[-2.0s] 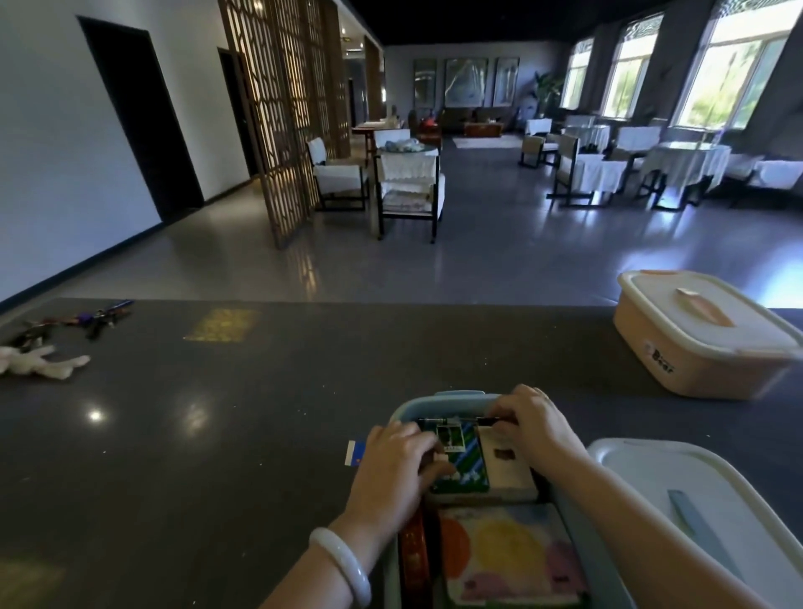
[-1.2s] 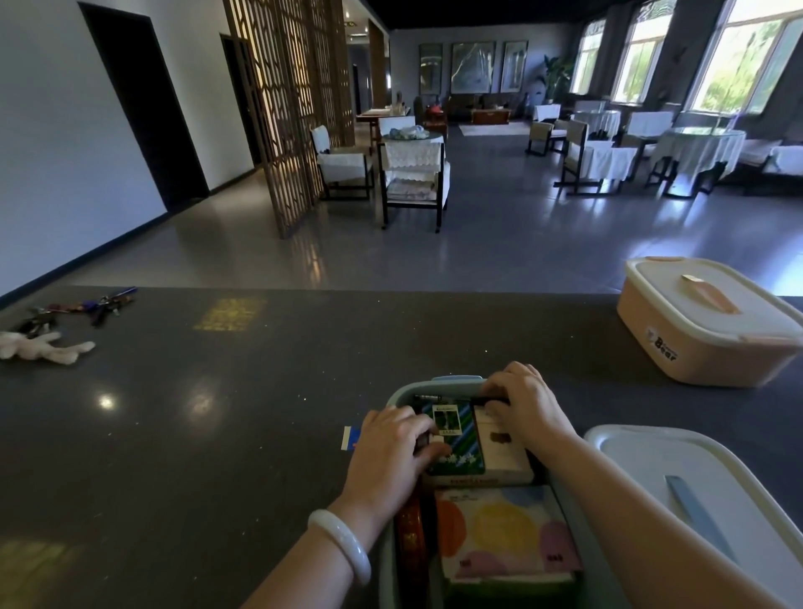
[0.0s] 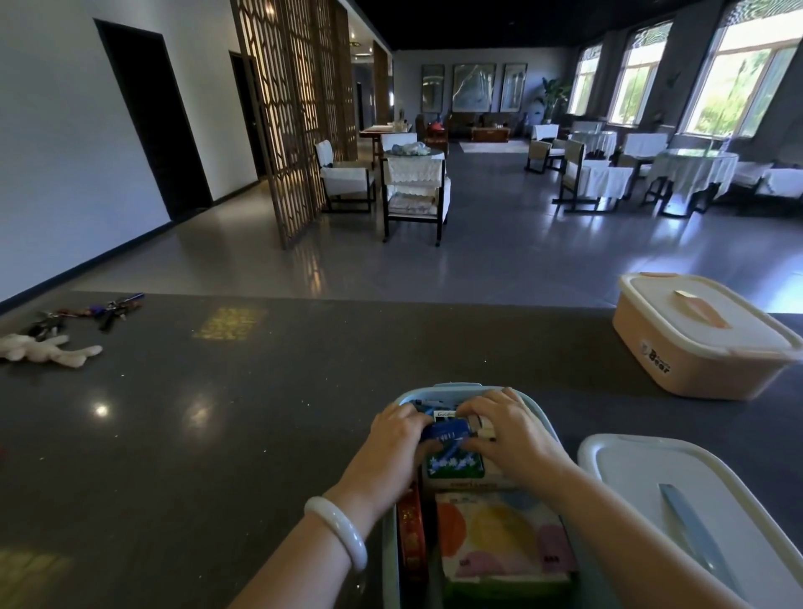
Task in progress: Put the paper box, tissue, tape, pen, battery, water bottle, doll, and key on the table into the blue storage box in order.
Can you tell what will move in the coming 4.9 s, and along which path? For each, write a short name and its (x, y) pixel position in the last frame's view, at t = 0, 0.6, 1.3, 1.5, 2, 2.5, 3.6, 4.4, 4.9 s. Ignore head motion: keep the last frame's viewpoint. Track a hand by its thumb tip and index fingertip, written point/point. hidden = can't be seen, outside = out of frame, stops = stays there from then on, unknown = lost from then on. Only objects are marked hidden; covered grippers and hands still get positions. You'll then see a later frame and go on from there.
small blue and white box: (448, 429) (460, 416) (462, 416) (461, 416) hidden hidden hidden hidden hidden
yellow battery card: hidden outside outside outside outside outside outside outside (72, 481)
left hand: (451, 437)/(451, 421) (406, 432)/(415, 398) (402, 433)/(411, 397) (410, 433)/(415, 398) (346, 430)/(333, 407) (109, 474)/(92, 454) outside outside outside
right hand: (460, 440)/(454, 410) (473, 422)/(475, 408) (474, 423)/(476, 409) (474, 423)/(475, 404) (364, 385)/(364, 370) (166, 434)/(170, 415) outside outside (41, 493)/(63, 457)

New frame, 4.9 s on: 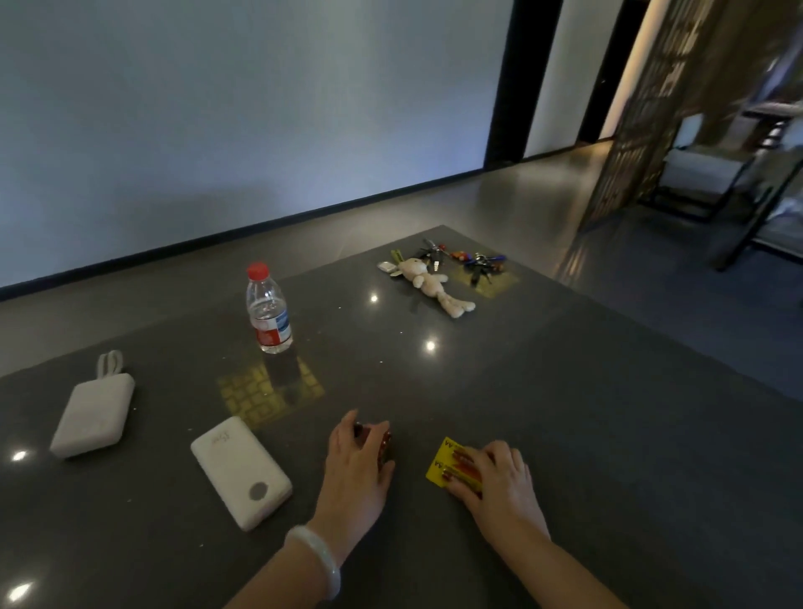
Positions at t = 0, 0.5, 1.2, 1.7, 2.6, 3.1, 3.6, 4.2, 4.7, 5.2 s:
red shrink-wrapped battery pack: (373, 439) (549, 515) hidden hidden hidden hidden hidden hidden hidden hidden
yellow battery card: (457, 467) (728, 565) hidden hidden hidden hidden hidden hidden hidden hidden
left hand: (393, 459)/(385, 415) (569, 546)/(572, 482) unknown
right hand: (446, 477)/(460, 439) (713, 577)/(726, 532) unknown

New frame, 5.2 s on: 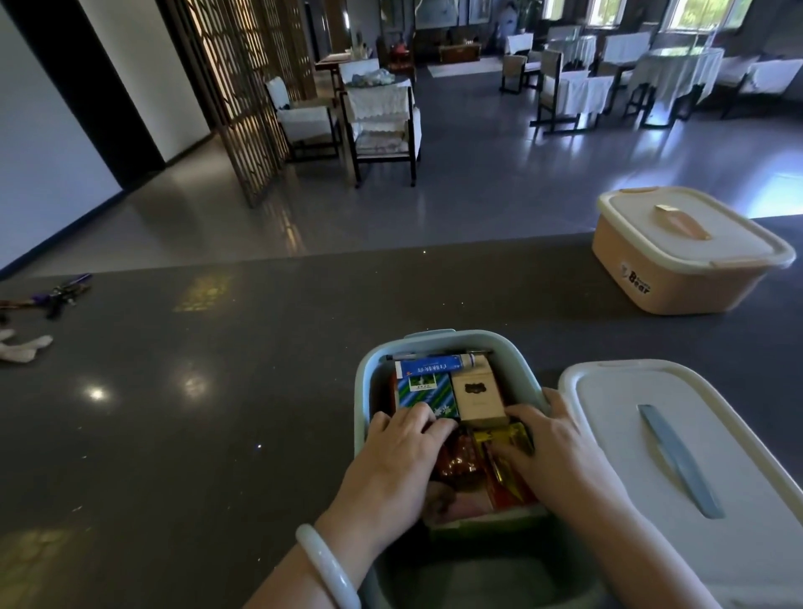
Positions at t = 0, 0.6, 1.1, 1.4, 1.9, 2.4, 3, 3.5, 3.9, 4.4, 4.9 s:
water bottle with red cap: hidden hidden hidden hidden outside outside outside outside outside (54, 438) (170, 404)
left hand: (457, 464)/(464, 406) (459, 467)/(463, 413) (466, 466)/(459, 410) (406, 422)/(396, 393) (178, 473)/(155, 431) outside outside outside outside (72, 506)/(43, 481) (111, 494)/(71, 480)
right hand: (488, 442)/(497, 403) (486, 445)/(498, 409) (486, 443)/(497, 401) (440, 405)/(444, 365) (214, 442)/(204, 405) outside outside outside outside (34, 485)/(57, 432) (139, 453)/(171, 410)

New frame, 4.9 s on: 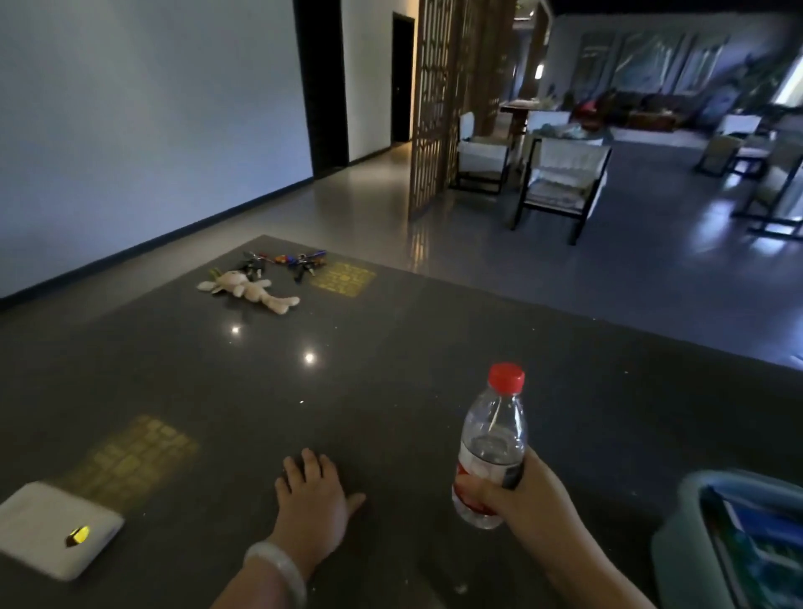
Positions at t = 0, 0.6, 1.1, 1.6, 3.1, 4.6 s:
water bottle with red cap: (492, 448) outside outside outside outside hidden
left hand: (365, 489)/(326, 453) outside/(802, 519) outside outside outside (569, 563)/(550, 495)
right hand: (457, 488)/(478, 450) outside outside outside outside (606, 578)/(572, 510)

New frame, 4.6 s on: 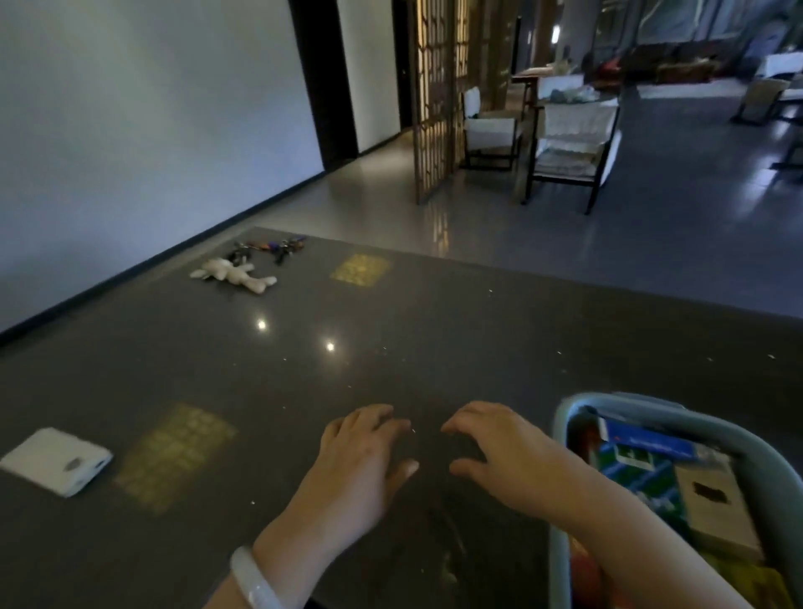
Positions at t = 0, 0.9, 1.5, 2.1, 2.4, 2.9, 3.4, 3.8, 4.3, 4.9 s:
cream plush doll with keychain: (236, 275) (236, 275) (229, 271) (281, 318) (305, 366) (328, 413) (400, 429) (442, 387) (584, 344) outside
left hand: (418, 453)/(417, 405) (258, 330)/(243, 312) (245, 318)/(226, 308) (283, 321)/(273, 292) (313, 337)/(309, 337) (316, 400)/(327, 372) (336, 403)/(345, 373) (373, 386)/(381, 364) (508, 353)/(516, 323) (749, 491)/(757, 465)
right hand: (441, 461)/(429, 414) (265, 330)/(277, 312) (248, 300)/(242, 277) (297, 351)/(286, 352) (330, 368)/(318, 364) (305, 418)/(320, 383) (380, 426)/(382, 391) (419, 370)/(408, 341) (564, 328)/(546, 265) (780, 444)/(768, 361)

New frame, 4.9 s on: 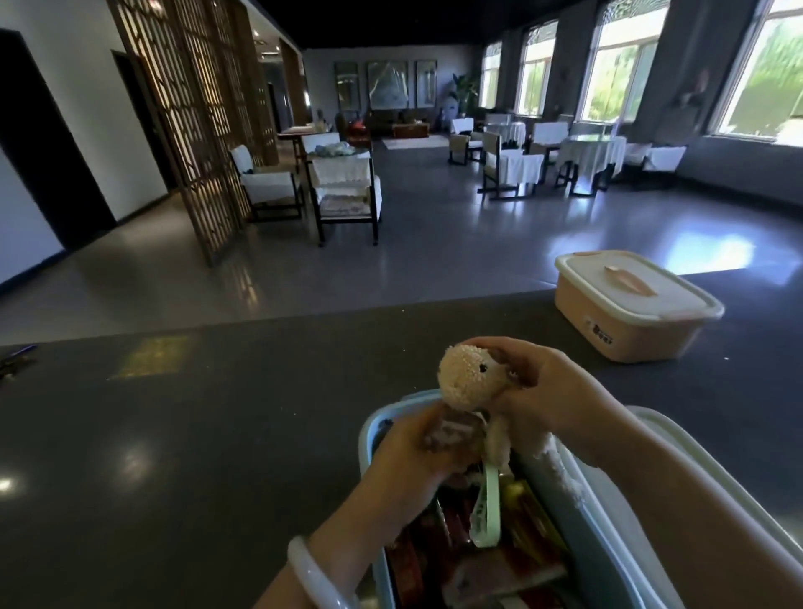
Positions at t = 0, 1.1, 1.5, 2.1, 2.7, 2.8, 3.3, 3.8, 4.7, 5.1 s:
cream plush doll with keychain: (508, 421) (593, 602) outside (471, 569) (486, 552) (480, 554) (498, 568) outside outside outside
left hand: (480, 446)/(481, 425) (505, 591)/(490, 532) (494, 569)/(470, 523) (444, 550)/(449, 495) (481, 537)/(478, 481) (461, 552)/(471, 491) (503, 565)/(510, 512) (525, 602)/(519, 554) outside/(484, 607) outside/(484, 595)
right hand: (485, 404)/(460, 350) (499, 556)/(487, 483) (452, 522)/(503, 489) (523, 595)/(522, 554) (553, 597)/(548, 569) outside/(557, 593) (559, 538)/(543, 532) (521, 534)/(536, 549) (497, 569)/(473, 556) (502, 587)/(485, 565)

